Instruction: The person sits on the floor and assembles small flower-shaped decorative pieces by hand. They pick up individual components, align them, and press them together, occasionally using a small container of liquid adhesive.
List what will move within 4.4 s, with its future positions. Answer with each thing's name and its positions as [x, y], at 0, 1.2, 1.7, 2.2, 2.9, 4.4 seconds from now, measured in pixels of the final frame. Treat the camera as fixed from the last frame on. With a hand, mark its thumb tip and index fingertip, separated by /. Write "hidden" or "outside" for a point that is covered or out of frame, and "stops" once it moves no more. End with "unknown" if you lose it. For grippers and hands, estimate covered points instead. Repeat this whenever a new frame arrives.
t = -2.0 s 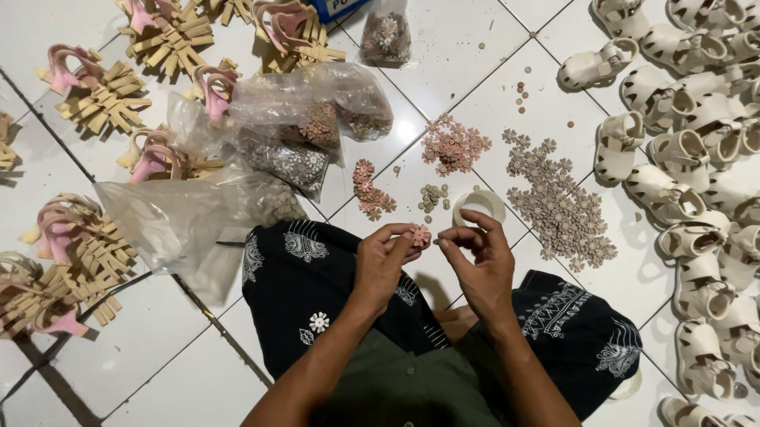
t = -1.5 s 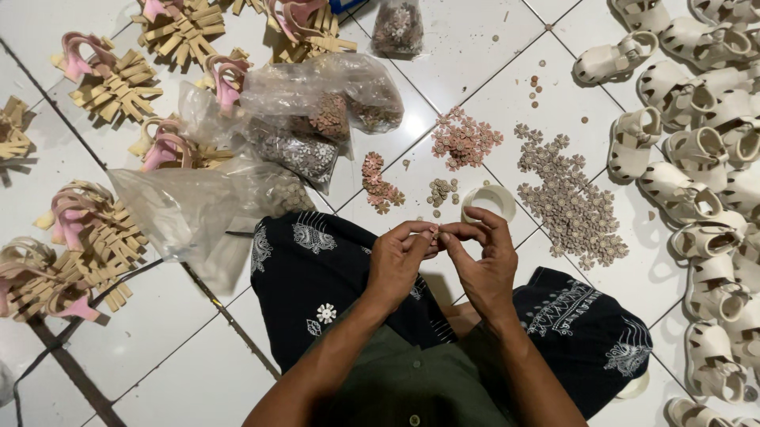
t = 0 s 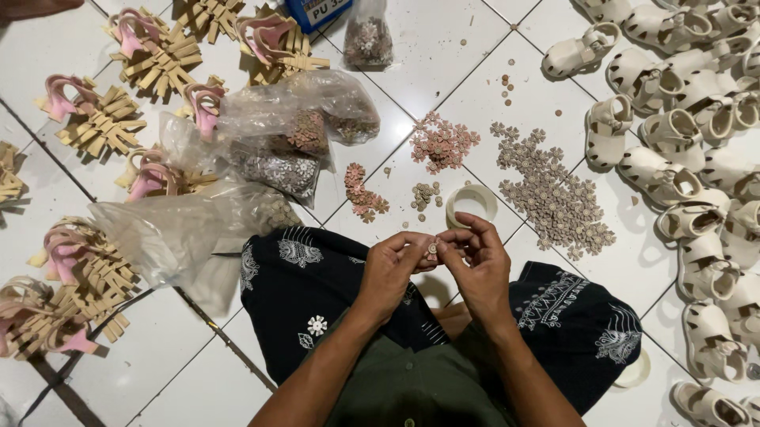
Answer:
pink flower cutout: [431, 249] [433, 251] [432, 248] [461, 153] hidden hidden
left hand: [423, 240]/[437, 244] [427, 250]/[429, 249] [421, 245]/[423, 246] [388, 238]/[392, 242] [394, 226]/[400, 243] [375, 204]/[372, 202]
right hand: [441, 245]/[455, 217] [443, 256]/[453, 224] [450, 241]/[457, 215] [460, 156]/[476, 135] [522, 221]/[532, 206] [460, 238]/[469, 214]

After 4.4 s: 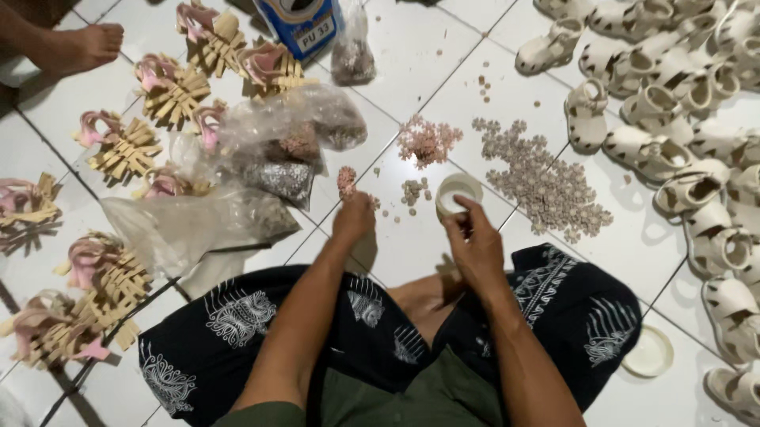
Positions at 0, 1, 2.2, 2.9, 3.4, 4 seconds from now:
left hand: [371, 205]/[368, 204] [408, 226]/[410, 221] [393, 184]/[404, 179] [360, 150]/[390, 161] [337, 172]/[347, 177] [366, 210]/[368, 187]
right hand: [449, 222]/[457, 199] [466, 224]/[480, 196] [427, 182]/[417, 168] [442, 160]/[405, 137] [385, 202]/[404, 162] [372, 190]/[373, 163]

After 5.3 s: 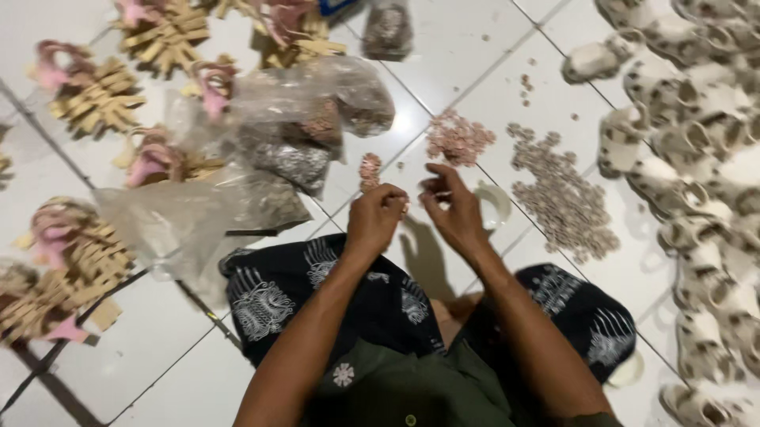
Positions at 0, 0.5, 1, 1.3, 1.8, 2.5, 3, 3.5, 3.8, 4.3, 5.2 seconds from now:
pink flower cutout: [404, 205] [401, 216] [409, 215] [407, 213] [411, 209] [440, 214] [438, 216] [431, 219] [426, 223] [426, 220] [436, 220]
left hand: [402, 200]/[403, 194] [401, 212]/[404, 208] [405, 209]/[408, 205] [404, 209]/[407, 207] [404, 202]/[411, 202] [430, 210]/[440, 208] [433, 213]/[444, 212] [419, 213]/[430, 216] [413, 216]/[424, 218] [413, 215]/[424, 218] [431, 220]/[438, 222]
right hand: [427, 194]/[434, 165] [470, 218]/[500, 188] [466, 219]/[485, 207] [468, 217]/[490, 201] [481, 215]/[490, 220] [447, 236]/[446, 218] [446, 240]/[444, 216] [486, 230]/[490, 215] [469, 220]/[489, 205] [475, 222]/[490, 224] [444, 246]/[441, 223]

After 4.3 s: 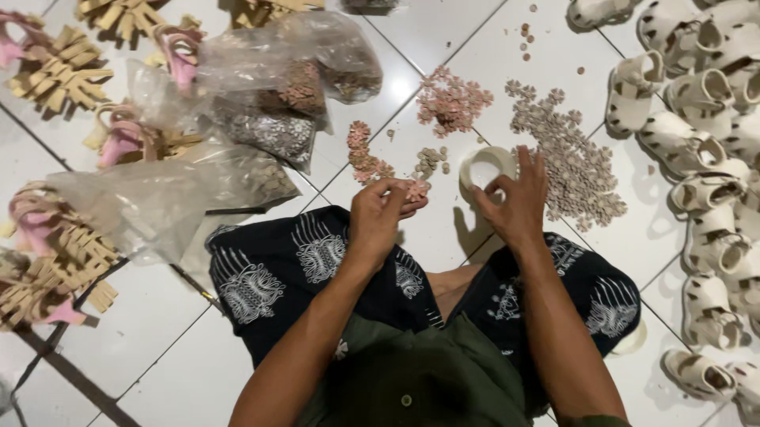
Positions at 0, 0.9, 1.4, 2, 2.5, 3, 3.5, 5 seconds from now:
pink flower cutout: [417, 189] [428, 189] [386, 180] [388, 185] [421, 192] [427, 195] [436, 205] [437, 225]
tiny beige disc: hidden hidden hidden hidden [442, 204] [430, 198] [437, 205] [436, 225]
left hand: [403, 184]/[416, 187] [422, 189]/[431, 191] [374, 176]/[387, 180] [378, 181]/[390, 187] [408, 185]/[423, 190] [419, 191]/[431, 194] [424, 198]/[438, 202] [415, 196]/[444, 211]
right hand: [472, 189]/[487, 191] [435, 216]/[431, 192] [446, 183]/[459, 160] [435, 165]/[436, 148] [450, 205]/[469, 176] [440, 203]/[461, 180] [454, 198]/[465, 171] [452, 216]/[467, 188]

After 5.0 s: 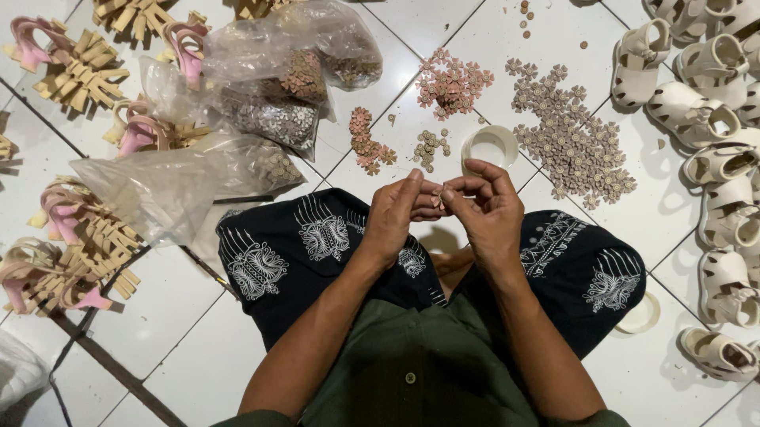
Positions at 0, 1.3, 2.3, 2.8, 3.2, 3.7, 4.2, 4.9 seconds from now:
pink flower cutout: [438, 202] [439, 215] [451, 214] [473, 97] hidden hidden hidden hidden
pink flower cutout: hidden hidden hidden hidden hidden hidden [381, 152] [411, 180]
left hand: [415, 173]/[445, 189] [412, 183]/[443, 207] [425, 182]/[447, 209] [405, 185]/[404, 198] [401, 179]/[403, 196] [346, 150]/[353, 178] [377, 154]/[378, 160] [399, 175]/[402, 180]
right hand: [452, 191]/[467, 165] [453, 205]/[464, 177] [461, 204]/[471, 176] [475, 95]/[484, 76] [478, 96]/[488, 74] [434, 175]/[436, 154] [395, 163]/[397, 136] [422, 179]/[424, 145]

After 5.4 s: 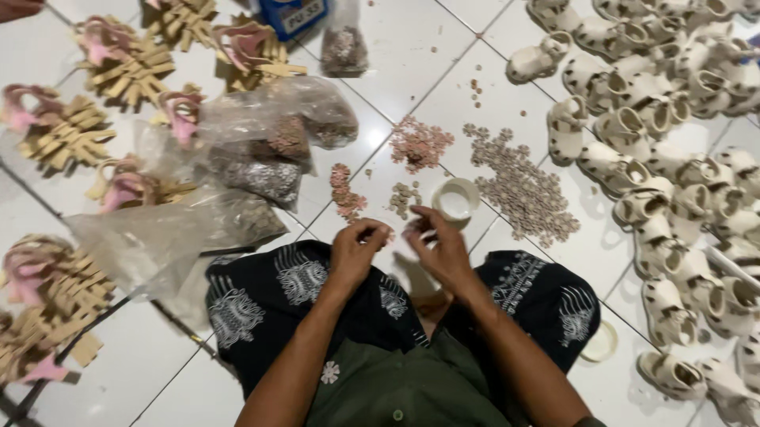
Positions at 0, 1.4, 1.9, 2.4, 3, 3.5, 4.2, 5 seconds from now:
pink flower cutout: [386, 235] [388, 234] [403, 235] [409, 234] [408, 236] [396, 232] [372, 227] [383, 227]
left hand: [386, 229]/[389, 231] [380, 232]/[385, 228] [396, 234]/[401, 227] [400, 235]/[407, 229] [400, 237]/[407, 232] [386, 232]/[392, 228] [363, 228]/[369, 224] [373, 228]/[380, 224]
right hand: [412, 234]/[418, 207] [448, 220]/[454, 218] [420, 241]/[423, 220] [417, 252]/[411, 233] [417, 257]/[410, 235] [451, 244]/[459, 224] [408, 205]/[418, 186] [429, 221]/[437, 209]

